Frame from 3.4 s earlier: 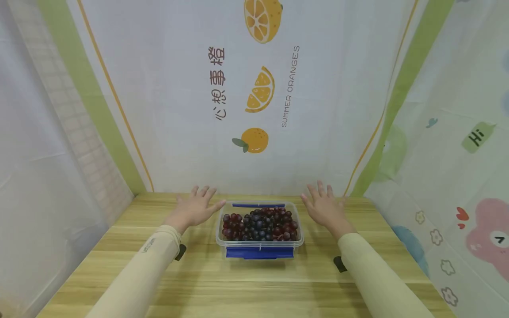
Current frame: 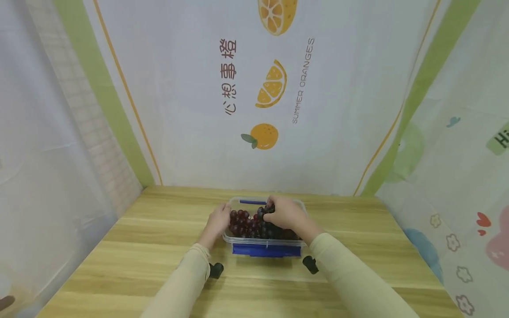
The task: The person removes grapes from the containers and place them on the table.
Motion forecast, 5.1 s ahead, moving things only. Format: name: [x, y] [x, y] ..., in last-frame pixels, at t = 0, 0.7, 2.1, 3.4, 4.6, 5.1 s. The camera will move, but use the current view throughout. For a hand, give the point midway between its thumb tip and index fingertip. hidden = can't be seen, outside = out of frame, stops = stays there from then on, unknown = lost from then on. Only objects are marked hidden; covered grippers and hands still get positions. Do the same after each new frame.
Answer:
black grape bunch: [266, 223] [267, 220] [275, 212] [279, 203] [287, 189] [290, 183]
left hand: [225, 204] [234, 208] [235, 219] stops
right hand: [262, 214] [261, 209] [270, 199] [276, 188] [290, 171] [296, 168]

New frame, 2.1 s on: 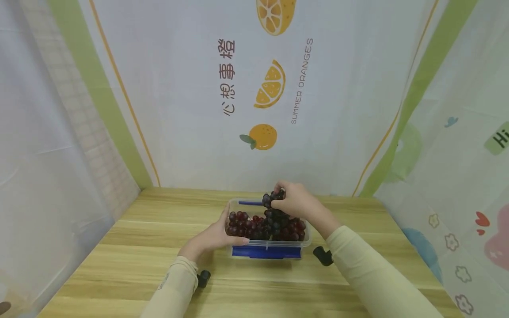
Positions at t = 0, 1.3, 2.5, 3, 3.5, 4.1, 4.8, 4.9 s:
black grape bunch: [274, 213] [278, 204] [287, 189] [290, 183] [303, 178] [314, 178] [326, 177] [328, 178]
right hand: [270, 200] [276, 189] [289, 172] [296, 169] [311, 163] [321, 164] [333, 168] [334, 170]

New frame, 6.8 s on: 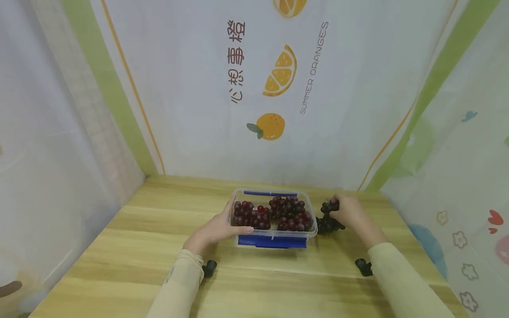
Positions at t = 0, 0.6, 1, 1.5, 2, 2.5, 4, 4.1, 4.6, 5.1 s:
black grape bunch: [330, 219] [327, 218] [327, 220] [326, 223] [322, 224] [324, 226] [326, 225] [327, 224] [320, 226] [320, 226]
right hand: [328, 208] [326, 220] [327, 222] [322, 218] [313, 216] [311, 219] [311, 218] [311, 218] [308, 203] [297, 200]

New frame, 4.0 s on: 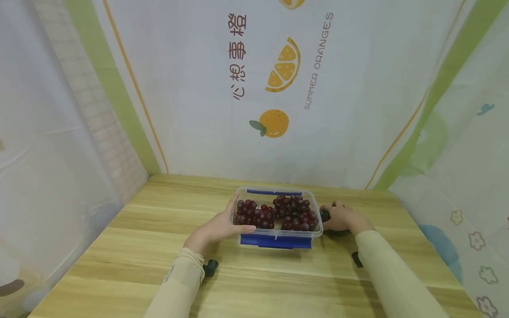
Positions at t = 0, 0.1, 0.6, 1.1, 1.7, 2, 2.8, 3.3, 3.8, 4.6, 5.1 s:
black grape bunch: [332, 223] [333, 222] [321, 221] stops
red grape bunch: [300, 222] [300, 222] [300, 222] [300, 222] [300, 222] [300, 222] [298, 224] [297, 223] [300, 221] [306, 216] [318, 205]
right hand: [316, 218] [316, 218] [314, 202] [302, 199] [290, 222] [291, 226] [286, 226] [291, 226] [295, 218] [298, 210] [310, 197]

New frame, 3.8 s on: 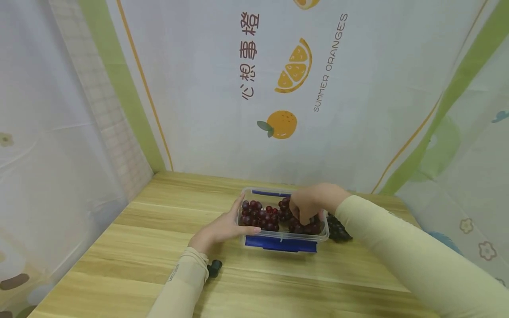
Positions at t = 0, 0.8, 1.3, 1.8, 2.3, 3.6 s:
red grape bunch: [306, 224] [313, 220] [326, 208] [344, 201] [370, 195] [390, 216]
right hand: [302, 221] [306, 213] [319, 201] [336, 193] [359, 186] [381, 204]

